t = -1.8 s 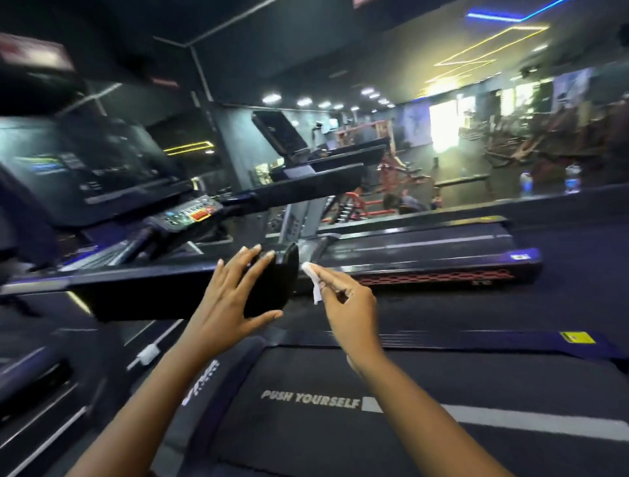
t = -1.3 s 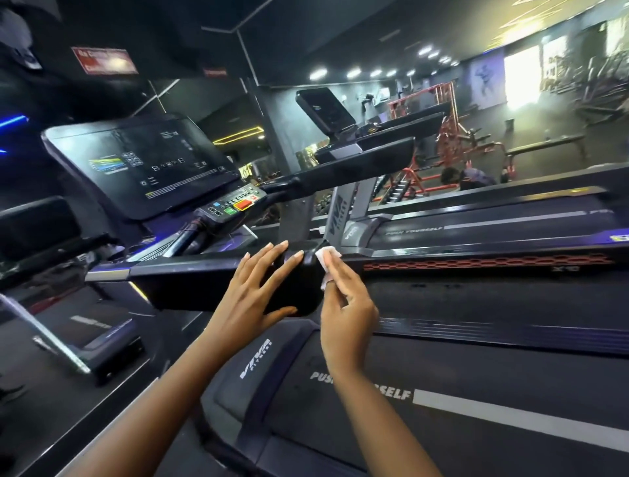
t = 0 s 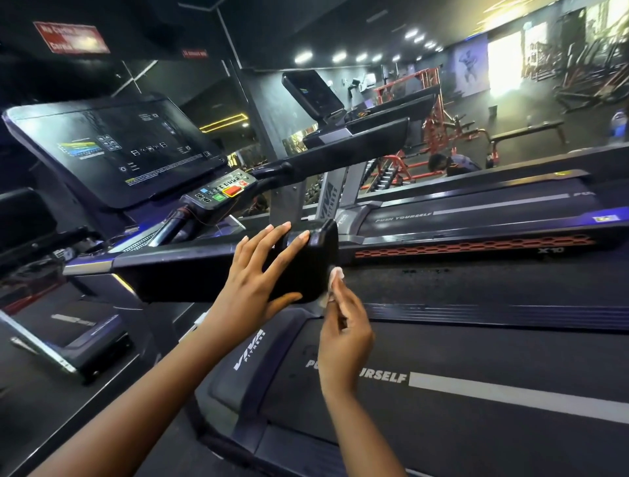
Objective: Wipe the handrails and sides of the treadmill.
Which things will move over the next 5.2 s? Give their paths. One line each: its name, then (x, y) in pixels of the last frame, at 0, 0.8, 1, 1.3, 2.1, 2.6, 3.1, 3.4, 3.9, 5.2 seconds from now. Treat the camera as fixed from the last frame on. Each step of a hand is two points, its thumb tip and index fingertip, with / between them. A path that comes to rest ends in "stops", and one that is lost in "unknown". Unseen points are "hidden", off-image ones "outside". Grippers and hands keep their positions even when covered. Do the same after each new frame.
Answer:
small white wipe: (335, 278) (335, 283) (349, 300) (429, 369) outside (536, 270) (433, 200) (364, 180) (266, 193) (186, 250)
left hand: (304, 292)/(303, 232) (298, 299)/(299, 233) (308, 309)/(300, 253) (391, 401)/(387, 344) outside/(614, 379) (504, 302)/(486, 300) (437, 233)/(418, 239) (368, 179)/(338, 202) (241, 221)/(200, 223) (221, 220)/(184, 232)
right hand: (331, 300)/(339, 273) (336, 293)/(337, 270) (353, 301)/(347, 281) (434, 365)/(420, 347) outside (552, 265)/(531, 268) (447, 196)/(433, 202) (368, 176)/(357, 180) (269, 188)/(260, 194) (199, 250)/(184, 248)

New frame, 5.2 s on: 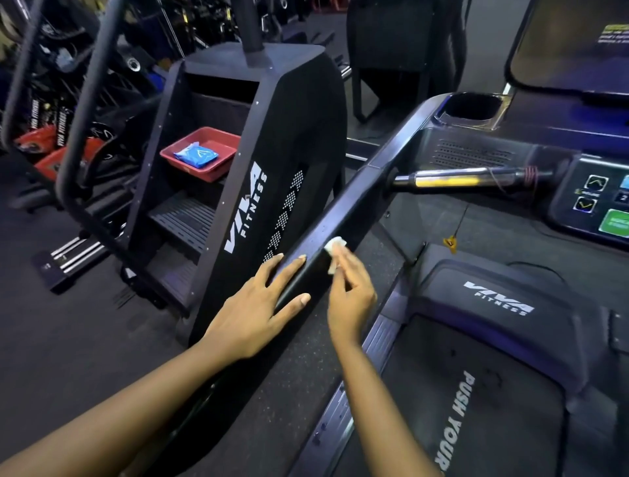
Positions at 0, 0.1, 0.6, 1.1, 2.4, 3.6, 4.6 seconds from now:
small white wipe: (335, 249) (363, 233) (346, 255) (362, 241) (342, 221) (303, 321) (321, 244)
left hand: (306, 297)/(305, 251) (306, 297)/(305, 251) (308, 297)/(305, 251) (306, 296)/(305, 251) (292, 289)/(292, 250) (281, 304)/(283, 261) (279, 300)/(283, 264)
right hand: (340, 264)/(339, 245) (360, 248)/(360, 230) (344, 274)/(347, 253) (362, 251)/(364, 235) (348, 240)/(338, 221) (304, 338)/(309, 314) (323, 269)/(316, 247)

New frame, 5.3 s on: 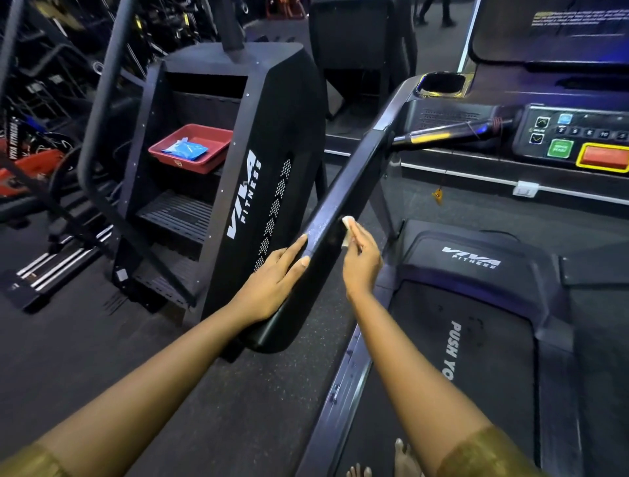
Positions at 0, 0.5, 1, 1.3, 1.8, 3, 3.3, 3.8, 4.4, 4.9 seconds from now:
small white wipe: (348, 225) (328, 276) (333, 270) (314, 310) (307, 304) (294, 300) (313, 327) (280, 353) (282, 344) (299, 363)
left hand: (303, 257)/(303, 231) (310, 262)/(308, 227) (309, 261)/(307, 227) (309, 262)/(305, 229) (286, 284)/(285, 250) (281, 287)/(284, 261) (282, 295)/(283, 261) (281, 299)/(283, 265) (282, 295)/(282, 263) (275, 329)/(277, 281)
right hand: (350, 242)/(348, 222) (331, 292)/(332, 269) (332, 278)/(336, 261) (316, 319)/(320, 296) (304, 326)/(309, 297) (289, 320)/(286, 296) (310, 345)/(312, 318) (275, 369)/(287, 340) (282, 362)/(288, 333) (306, 374)/(301, 345)

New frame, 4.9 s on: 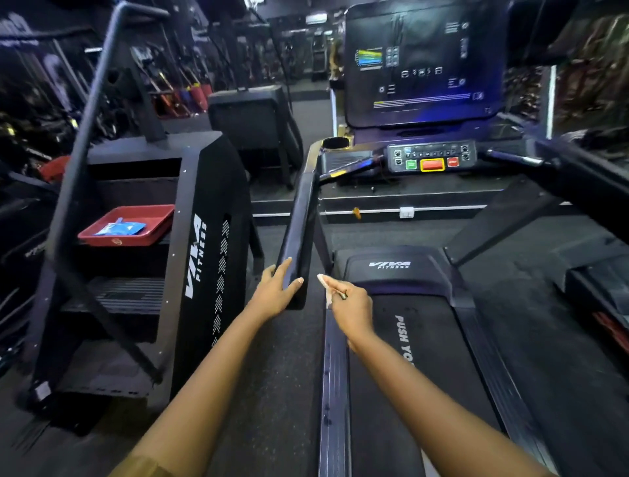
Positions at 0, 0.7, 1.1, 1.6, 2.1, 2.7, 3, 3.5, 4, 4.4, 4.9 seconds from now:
small white wipe: (325, 286) (468, 289) (559, 265) (597, 188) (590, 153) (621, 178) (593, 157) (622, 171) outside (606, 177) outside
left hand: (301, 278)/(290, 256) (416, 292)/(416, 282) (474, 274)/(476, 270) (529, 190)/(538, 190) (559, 168)/(587, 148) (556, 174)/(583, 155) (561, 172)/(585, 153) (566, 176)/(597, 157) (564, 176)/(595, 159) (564, 177)/(595, 158) (599, 188)/outside
right hand: (332, 289)/(322, 276) (475, 293)/(463, 283) (567, 274)/(555, 263) (605, 201)/(597, 187) (594, 164)/(588, 155) (606, 200)/(605, 180) (586, 164)/(594, 152) (614, 181)/(627, 171) outside (578, 196)/(586, 186) (619, 215)/outside

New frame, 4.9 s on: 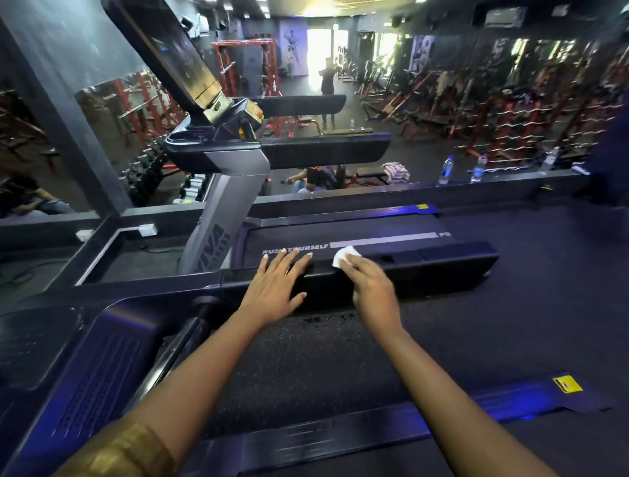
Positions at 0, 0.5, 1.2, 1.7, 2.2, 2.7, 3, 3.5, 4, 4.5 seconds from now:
small white wipe: (345, 256) (390, 254) (405, 251) (266, 283) (264, 300) (275, 294) (297, 298) (349, 262) (366, 260) (461, 247)
left hand: (305, 289)/(307, 246) (309, 301)/(309, 253) (309, 303)/(309, 252) (225, 322)/(219, 267) (224, 320)/(222, 268) (225, 320)/(223, 268) (230, 321)/(233, 268) (291, 316)/(297, 267) (329, 297)/(328, 254) (389, 284)/(399, 248)
right hand: (366, 297)/(346, 268) (407, 280)/(388, 250) (413, 271)/(400, 246) (286, 304)/(266, 297) (274, 313)/(266, 305) (289, 302)/(277, 297) (311, 310)/(298, 300) (371, 291)/(353, 264) (383, 280)/(368, 265) (476, 278)/(462, 248)

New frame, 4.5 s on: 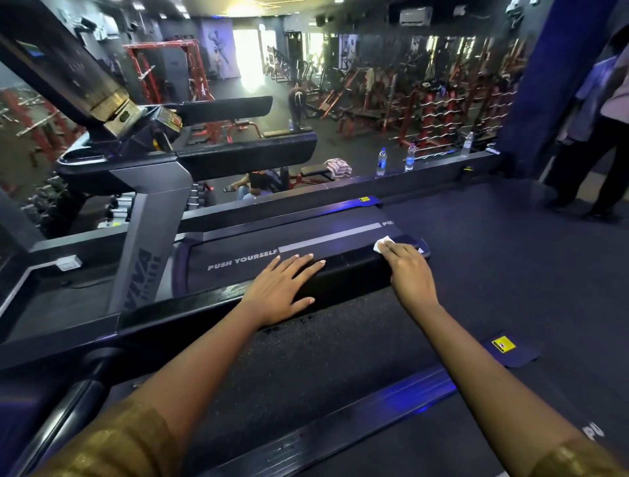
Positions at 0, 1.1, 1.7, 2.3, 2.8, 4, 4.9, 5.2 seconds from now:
small white wipe: (382, 244) (377, 243) (409, 261) (407, 254) (411, 257) (351, 293) (358, 278) (317, 291)
left hand: (316, 294)/(322, 255) (317, 301)/(322, 255) (350, 292)/(361, 252) (349, 292)/(361, 253) (350, 290)/(361, 252) (313, 296)/(329, 258) (288, 305)/(300, 267) (287, 306)/(299, 268)
right hand: (400, 273)/(384, 245) (396, 276)/(376, 249) (401, 287)/(408, 261) (400, 272)/(407, 255) (405, 275)/(410, 261) (346, 309)/(354, 292) (347, 299)/(352, 282) (309, 312)/(312, 291)

